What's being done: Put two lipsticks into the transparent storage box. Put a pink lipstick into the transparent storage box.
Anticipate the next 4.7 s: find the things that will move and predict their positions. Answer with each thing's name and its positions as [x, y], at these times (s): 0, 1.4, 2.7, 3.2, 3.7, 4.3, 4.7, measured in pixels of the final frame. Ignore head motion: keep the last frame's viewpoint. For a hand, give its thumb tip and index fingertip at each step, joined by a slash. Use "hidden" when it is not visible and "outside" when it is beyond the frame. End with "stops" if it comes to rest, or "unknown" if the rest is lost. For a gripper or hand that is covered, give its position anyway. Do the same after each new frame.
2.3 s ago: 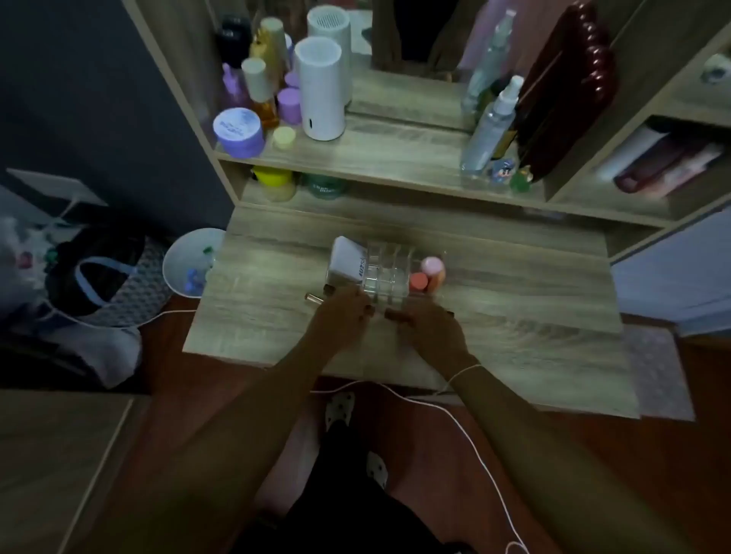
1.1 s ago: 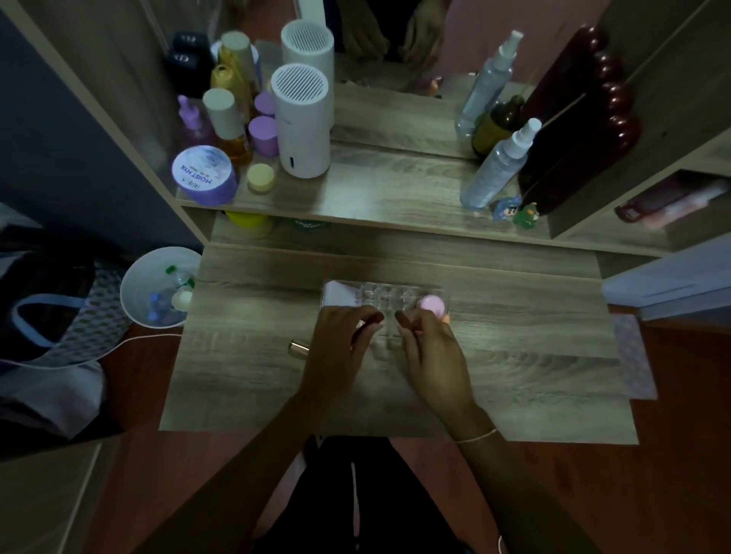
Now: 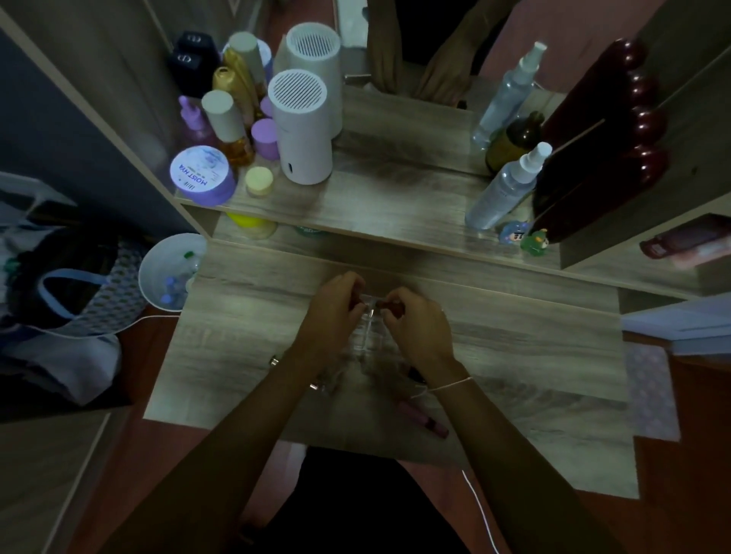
gold lipstick tube: [292, 372] [292, 372] [310, 373] [318, 373] [349, 323] [362, 315] [363, 323]
pink lipstick: [424, 418] [424, 418] [407, 411] [391, 374] [416, 338] [408, 310] [405, 308]
left hand: [364, 306]/[364, 287] [351, 319]/[343, 295] [288, 383]/[288, 366] [319, 381]/[317, 370] [363, 328]/[357, 317] stops
right hand: [383, 312]/[384, 303] [381, 318]/[389, 290] [413, 429]/[416, 414] [392, 382]/[394, 369] [406, 342]/[412, 329] [398, 318]/[399, 305] [397, 318]/[397, 306]

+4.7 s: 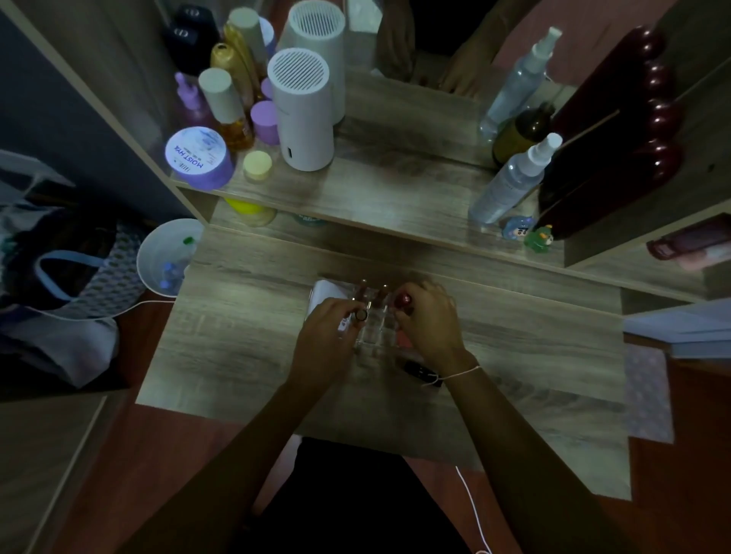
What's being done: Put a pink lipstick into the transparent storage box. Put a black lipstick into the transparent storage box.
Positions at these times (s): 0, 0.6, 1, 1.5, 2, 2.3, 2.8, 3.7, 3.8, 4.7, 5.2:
black lipstick: [423, 372] [423, 372] [423, 372] [423, 372] [429, 373] [445, 374] [389, 319] [379, 318] stops
left hand: [357, 316]/[359, 306] [359, 313]/[356, 297] [368, 373]/[371, 351] [393, 398]/[390, 354] [394, 393]/[383, 350] [386, 394]/[372, 353] [352, 400]/[348, 354] [348, 400]/[346, 350] [349, 402]/[347, 351] [361, 342]/[358, 300] [361, 342]/[358, 301]
right hand: [395, 312]/[395, 300] [393, 310]/[399, 288] [461, 325]/[466, 314] [420, 398]/[444, 366] [430, 389]/[440, 376] [441, 380]/[453, 368] [386, 329]/[391, 312] [381, 330]/[381, 317] [382, 329]/[382, 315] [398, 306]/[402, 294] [397, 306]/[402, 288]

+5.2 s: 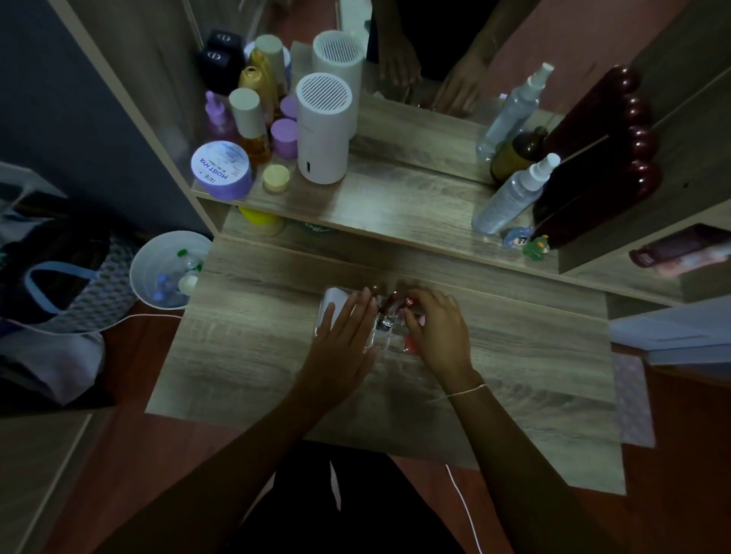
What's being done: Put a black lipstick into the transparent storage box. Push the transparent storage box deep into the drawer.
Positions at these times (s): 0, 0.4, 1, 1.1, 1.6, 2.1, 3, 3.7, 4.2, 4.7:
transparent storage box: [384, 326] [382, 324] [382, 323] [381, 323] [389, 322] [435, 327] [498, 335] [504, 333] [518, 326] [524, 323]
left hand: [375, 345]/[370, 307] [360, 340]/[336, 294] [336, 370]/[313, 336] [337, 371]/[314, 336] [346, 371]/[325, 332] [391, 376]/[376, 336] [456, 376]/[452, 338] [468, 391]/[454, 347] [478, 385]/[473, 340] [482, 381]/[480, 337]
right hand: [406, 312]/[410, 294] [424, 315]/[448, 290] [404, 379]/[435, 361] [405, 377]/[434, 360] [413, 381]/[444, 362] [460, 380]/[488, 365] [530, 385]/[559, 371] [535, 394]/[559, 375] [544, 381]/[575, 364] [550, 375]/[579, 359]

